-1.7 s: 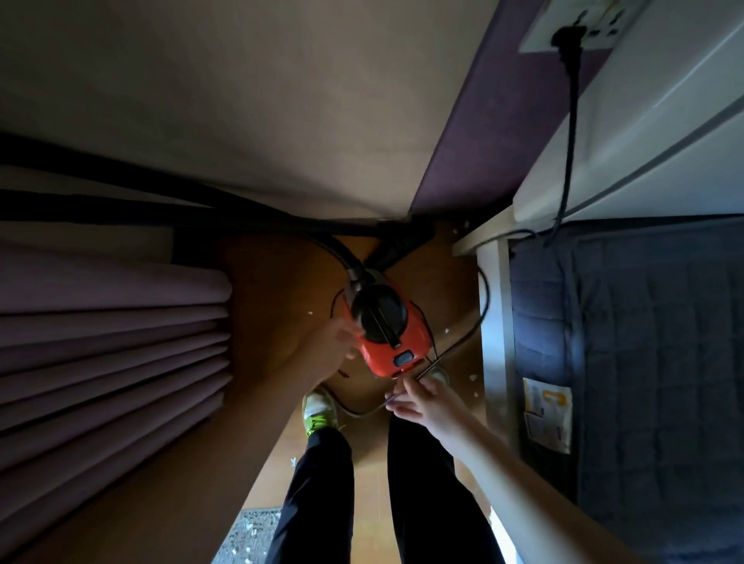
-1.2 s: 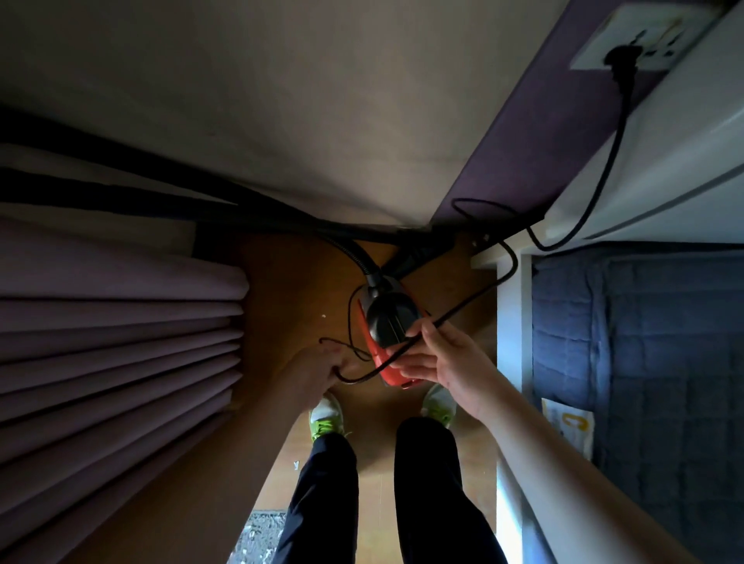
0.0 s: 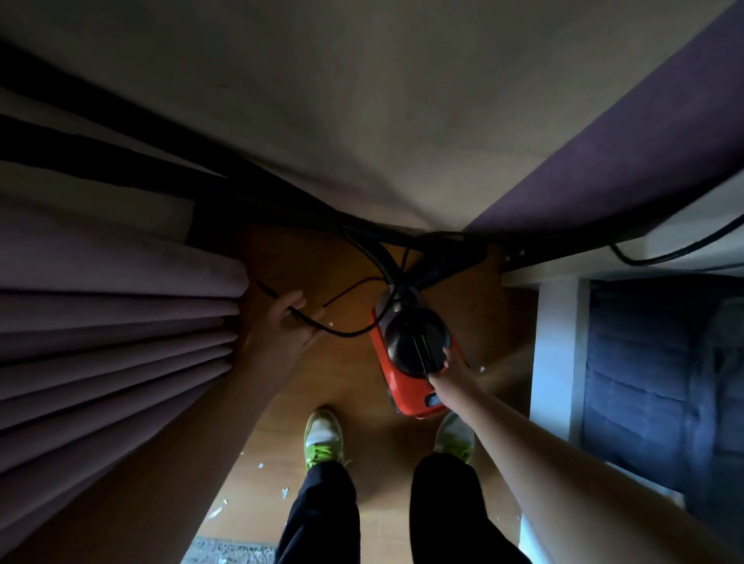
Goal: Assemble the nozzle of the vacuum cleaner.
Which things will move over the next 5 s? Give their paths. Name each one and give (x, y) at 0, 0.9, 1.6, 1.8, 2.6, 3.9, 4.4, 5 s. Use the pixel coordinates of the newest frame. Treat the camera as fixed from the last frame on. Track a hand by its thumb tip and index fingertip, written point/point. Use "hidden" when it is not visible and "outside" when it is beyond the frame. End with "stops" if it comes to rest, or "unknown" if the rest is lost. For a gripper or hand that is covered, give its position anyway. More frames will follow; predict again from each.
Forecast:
red canister vacuum cleaner: (415, 351) (370, 403) (324, 408) (321, 409) (314, 416) stops
black vacuum wand with nozzle and hose: (262, 201) (262, 201) (262, 201) (262, 201) (262, 201) (227, 225) (266, 260) (312, 259)
black power cord: (343, 334) (345, 300) (337, 303) (322, 309) (346, 327) stops
left hand: (317, 321)/(303, 293) (284, 284)/(290, 267) (291, 283)/(292, 253) (270, 298)/(272, 264) (299, 349)/(316, 341) (231, 307)/(218, 249) (304, 301)/(277, 267) (356, 269)/(356, 263)
right hand: (431, 367)/(438, 347) (369, 403)/(381, 400) (325, 414)/(338, 417) (322, 427)/(327, 417) (307, 246)/(309, 195) (200, 271)/(201, 207) (248, 304)/(224, 241) (575, 283)/(600, 241)

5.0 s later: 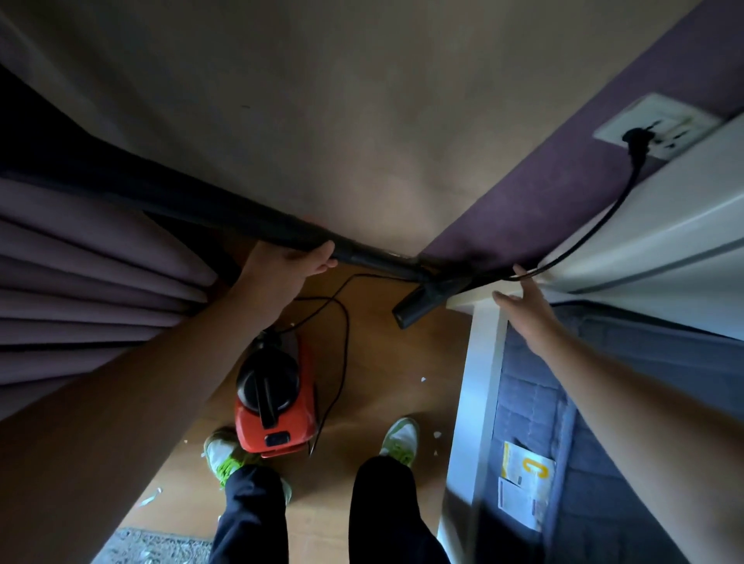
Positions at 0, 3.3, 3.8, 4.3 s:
black vacuum wand with nozzle and hose: (296, 235) (262, 477) outside outside
right hand: (492, 292)/(512, 265) (142, 540)/(157, 453) unknown

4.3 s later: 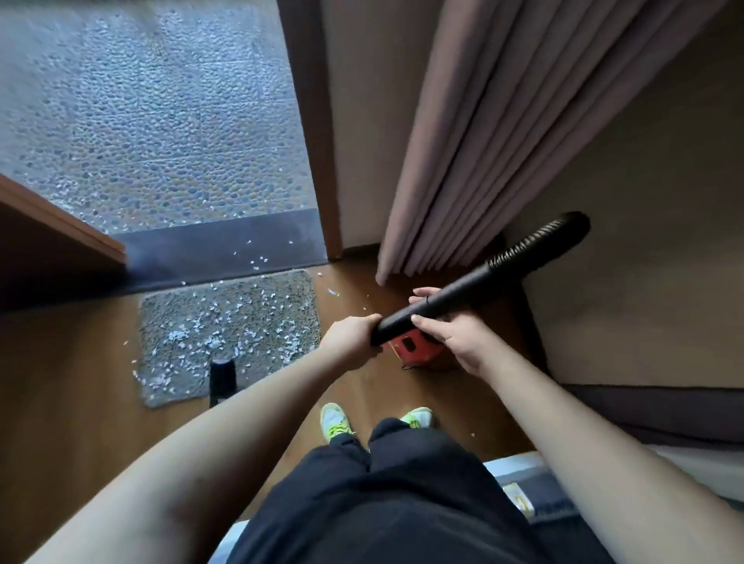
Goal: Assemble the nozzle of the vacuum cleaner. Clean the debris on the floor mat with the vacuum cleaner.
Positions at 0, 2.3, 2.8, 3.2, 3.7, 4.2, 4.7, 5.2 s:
black vacuum wand with nozzle and hose: (381, 330) (384, 336) (366, 347) (379, 362) (388, 381) (366, 382) (292, 390) (305, 374)
left hand: (382, 346)/(379, 326) (384, 347)/(387, 338) (370, 353)/(374, 343) (372, 364)/(381, 359) (379, 384)/(391, 376) (358, 380)/(368, 375) (298, 411)/(305, 379) (279, 405)/(287, 402)

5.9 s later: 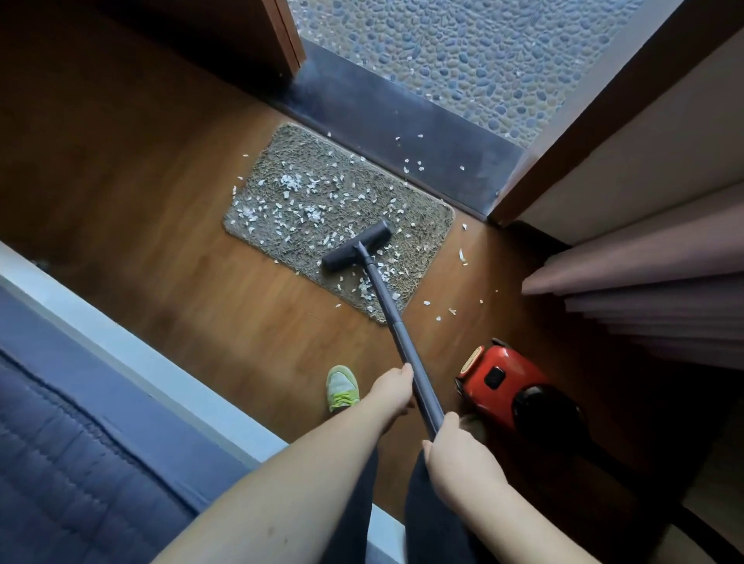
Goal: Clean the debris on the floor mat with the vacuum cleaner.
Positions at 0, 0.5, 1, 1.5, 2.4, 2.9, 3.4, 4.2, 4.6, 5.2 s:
black vacuum wand with nozzle and hose: (413, 361) (419, 361) (425, 374) (440, 376) (435, 374) (433, 366) (412, 341) (327, 290) (343, 306) (325, 291)
left hand: (407, 362)/(412, 382) (431, 340)/(429, 350) (439, 358)/(436, 365) (452, 360)/(437, 361) (448, 365)/(435, 364) (444, 353)/(442, 367) (421, 330)/(426, 342) (342, 284)/(335, 285) (361, 306)/(345, 303) (340, 286)/(330, 284)
right hand: (423, 434)/(445, 422) (431, 407)/(436, 411) (502, 411)/(500, 400) (517, 410)/(500, 377) (527, 396)/(495, 377) (487, 390)/(490, 378) (424, 394)/(428, 394) (325, 325)/(331, 331) (348, 354)/(353, 359) (324, 331)/(331, 339)

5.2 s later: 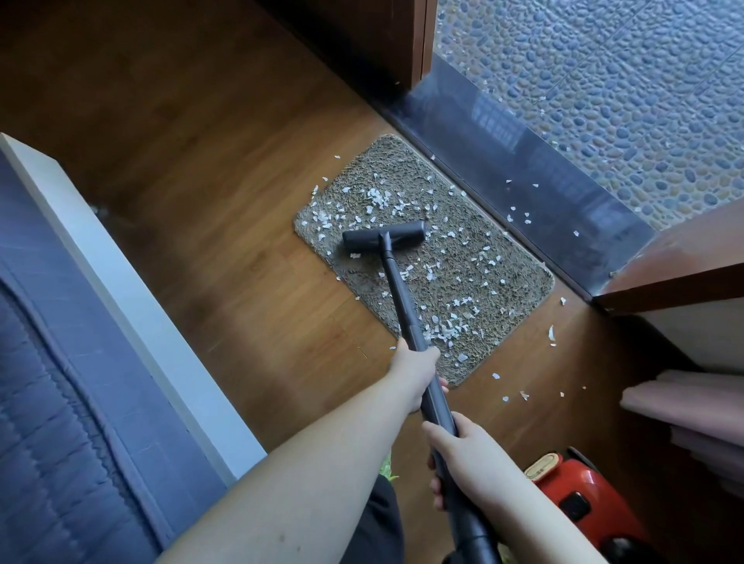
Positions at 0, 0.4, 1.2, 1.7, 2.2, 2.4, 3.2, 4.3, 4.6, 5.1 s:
black vacuum wand with nozzle and hose: (421, 358) (414, 346) (417, 344) (392, 322) (410, 347) (398, 335) (366, 320) (333, 245) (337, 221) (344, 253)
left hand: (434, 352)/(416, 341) (430, 345)/(415, 337) (432, 344)/(407, 329) (404, 317)/(392, 312) (426, 350)/(398, 335) (412, 333)/(393, 323) (384, 322)/(365, 312) (356, 244)/(337, 243) (359, 220)/(348, 219) (367, 255)/(350, 247)
right hand: (424, 428)/(428, 439) (416, 417)/(421, 427) (422, 416)/(428, 425) (391, 376)/(394, 384) (416, 425)/(422, 435) (397, 403)/(404, 413) (371, 406)/(369, 399) (332, 294)/(332, 292) (332, 255)/(332, 259) (346, 303)/(348, 304)

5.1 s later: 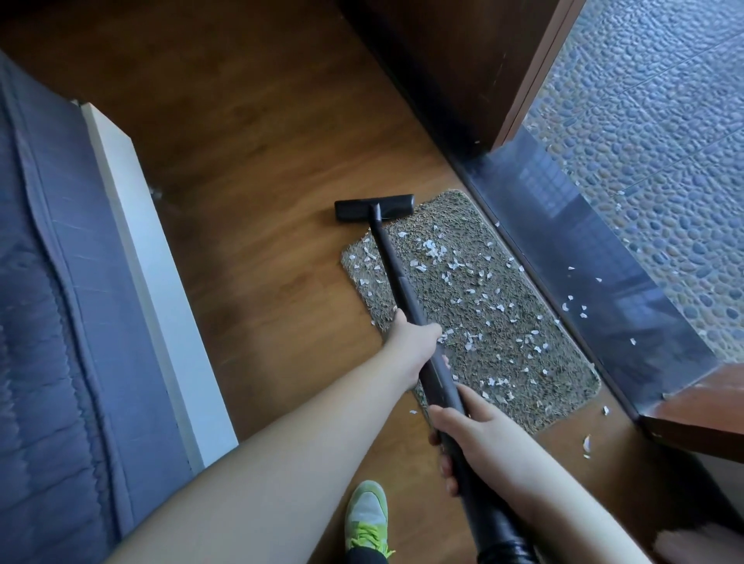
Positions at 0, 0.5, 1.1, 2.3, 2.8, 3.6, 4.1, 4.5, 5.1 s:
black vacuum wand with nozzle and hose: (420, 333) (427, 348) (428, 349) (433, 318) (421, 361) (440, 455) (463, 535) (457, 516) (443, 482)
left hand: (436, 333)/(415, 316) (442, 349)/(414, 327) (440, 346)/(421, 332) (445, 317)/(437, 313) (432, 358)/(422, 343) (451, 433)/(438, 417) (477, 510)/(436, 462) (471, 495)/(430, 450) (456, 463)/(434, 434)
right hand: (427, 410)/(426, 408) (437, 433)/(434, 430) (438, 432)/(435, 432) (433, 379)/(431, 375) (426, 448)/(421, 440) outside outside outside outside

